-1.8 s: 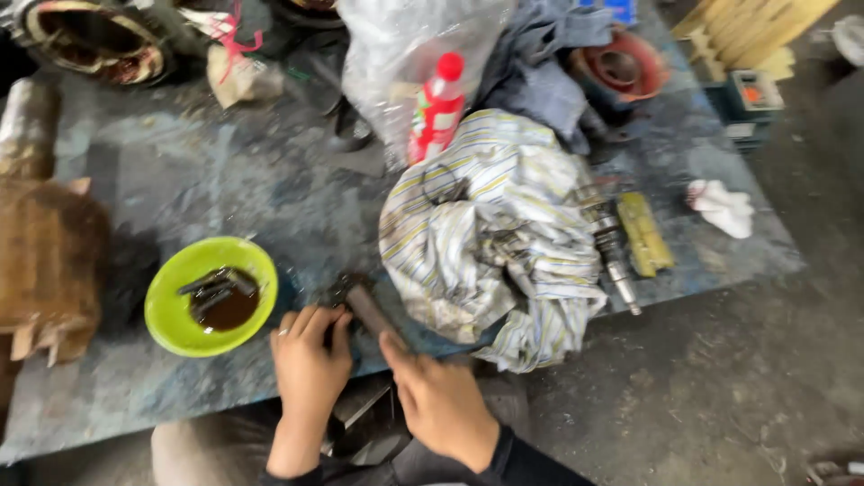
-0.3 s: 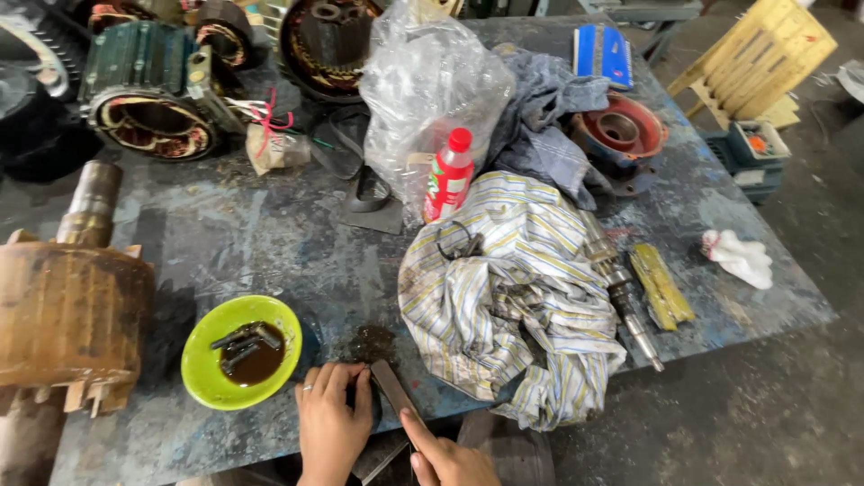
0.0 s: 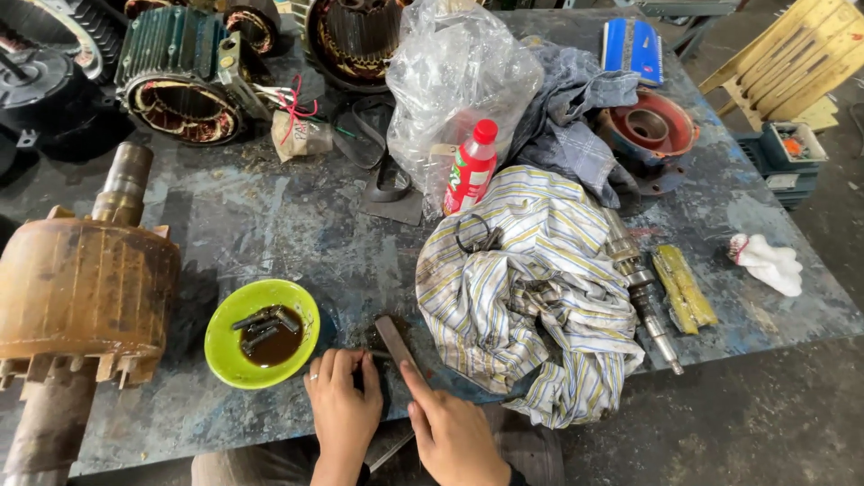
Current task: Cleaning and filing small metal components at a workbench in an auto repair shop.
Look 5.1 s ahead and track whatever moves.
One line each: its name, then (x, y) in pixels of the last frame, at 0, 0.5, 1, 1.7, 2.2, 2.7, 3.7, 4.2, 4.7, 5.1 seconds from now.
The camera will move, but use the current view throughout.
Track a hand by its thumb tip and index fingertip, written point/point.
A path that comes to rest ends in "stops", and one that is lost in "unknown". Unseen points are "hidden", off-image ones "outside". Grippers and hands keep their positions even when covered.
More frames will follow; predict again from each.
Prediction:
wooden-handled wire brush: (401, 355) (402, 367) (392, 363) (404, 367) (424, 369) (411, 378) (390, 300) stops
small steel bolt: (379, 355) (378, 364) (371, 366) (379, 354) (390, 356) (380, 355) (409, 342) (423, 335) hidden hidden
white striped cloth: (529, 290) (529, 290) (529, 290) (529, 290) (529, 290) (529, 290) (535, 285) (534, 282) (543, 286) (546, 286)
left hand: (367, 359)/(363, 367) (364, 364)/(366, 354) (371, 368)/(367, 361) (377, 354)/(375, 368) (376, 356)/(375, 368) (377, 356)/(375, 368) (444, 310)/(437, 312) (415, 327)/(417, 320) (456, 318)/(459, 300) (467, 302)/(459, 294)
right hand: (411, 405)/(402, 361) (413, 423)/(406, 374) (407, 413)/(397, 370) (420, 422)/(411, 375) (441, 422)/(432, 376) (434, 431)/(423, 386) (465, 365)/(456, 365) (434, 334)/(449, 300) (473, 299)/(460, 311) (475, 304)/(463, 307)

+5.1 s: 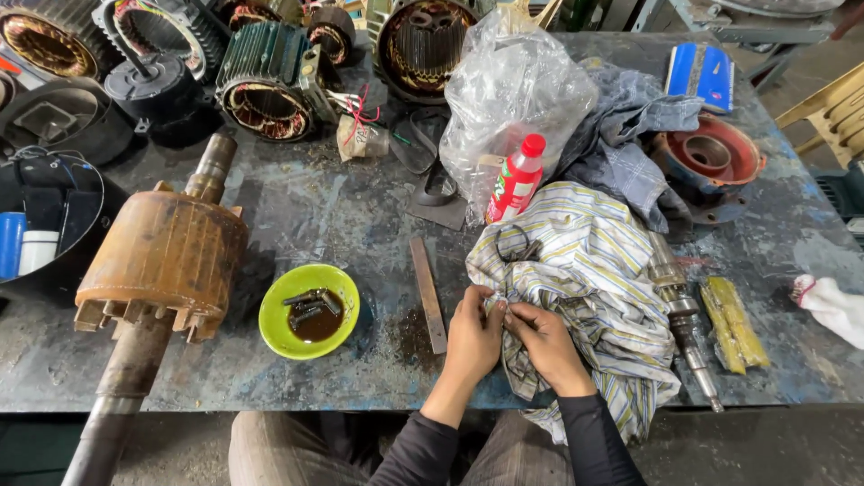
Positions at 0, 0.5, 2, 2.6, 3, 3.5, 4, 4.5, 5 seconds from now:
right hand: (503, 308)/(491, 310) (504, 315)/(500, 312) (496, 328)/(500, 334) (502, 323)/(503, 328) (500, 319)/(498, 327) (504, 314)/(506, 296) (501, 312)/(505, 310) (505, 318)/(503, 314) (500, 314)/(501, 325)

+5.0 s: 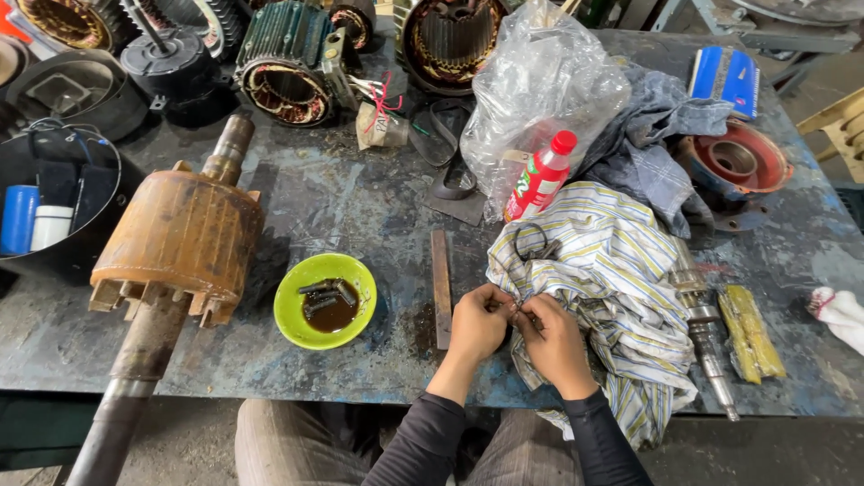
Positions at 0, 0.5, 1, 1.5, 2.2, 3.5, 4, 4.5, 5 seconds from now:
left hand: (509, 309)/(513, 308) (506, 298)/(512, 298) (518, 308)/(500, 287) (521, 306)/(516, 305) (512, 303)/(509, 308) (523, 304)/(521, 299) (528, 303)/(522, 303) (527, 313)/(518, 307) (530, 312)/(526, 292)
right hand: (518, 311)/(518, 322) (532, 310)/(530, 296) (539, 308)/(535, 297) (534, 305)/(526, 295) (540, 304)/(531, 286) (542, 300)/(541, 289) (541, 300)/(534, 288) (544, 295)/(538, 287) (546, 299)/(541, 290)

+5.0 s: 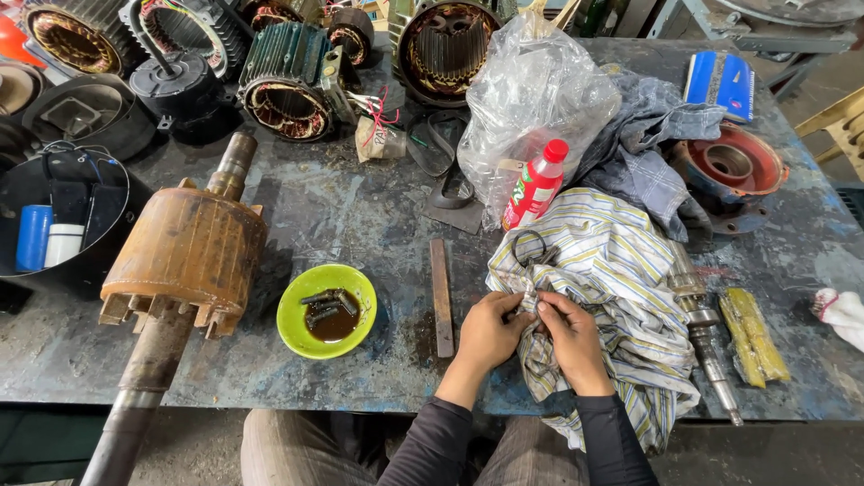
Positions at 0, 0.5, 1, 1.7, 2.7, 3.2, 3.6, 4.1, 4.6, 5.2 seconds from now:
wooden-handled wire brush: (441, 297) (441, 297) (441, 297) (441, 297) (441, 297) (440, 281) (495, 264) (505, 288) stops
left hand: (528, 319)/(523, 299) (518, 313)/(516, 302) (533, 303)/(531, 302) (500, 323)/(500, 290) (351, 365)/(359, 353) (318, 324)/(310, 313) (312, 321)/(306, 308) (316, 330)/(309, 323) (329, 336)/(319, 332) (317, 332)/(304, 323)
right hand: (544, 305)/(539, 297) (527, 311)/(531, 295) (549, 303)/(546, 296) (566, 341)/(586, 313) (512, 314)/(509, 303) (423, 324)/(444, 295) (505, 301)/(508, 278) (518, 326)/(517, 305) stops

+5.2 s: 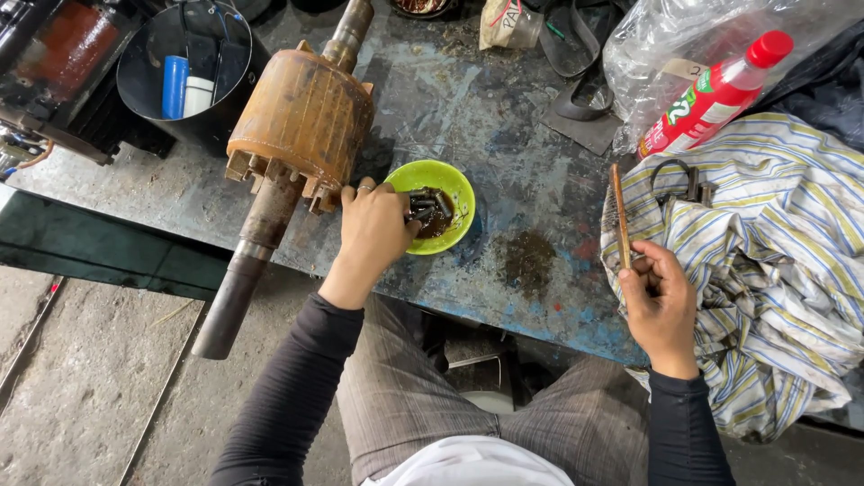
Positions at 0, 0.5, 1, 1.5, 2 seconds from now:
wooden-handled wire brush: (621, 224) (620, 225) (621, 224) (618, 224) (548, 285)
small steel bolt: (420, 212) (417, 210) (418, 212) (531, 253) (507, 257)
left hand: (414, 228)/(403, 217) (425, 217)/(416, 203) (423, 220)/(414, 208) (530, 259)/(525, 244) (516, 260)/(510, 253)
right hand: (629, 270)/(635, 248) (629, 270)/(636, 249) (631, 270)/(636, 249) (627, 271)/(639, 246) (555, 332)/(554, 283)

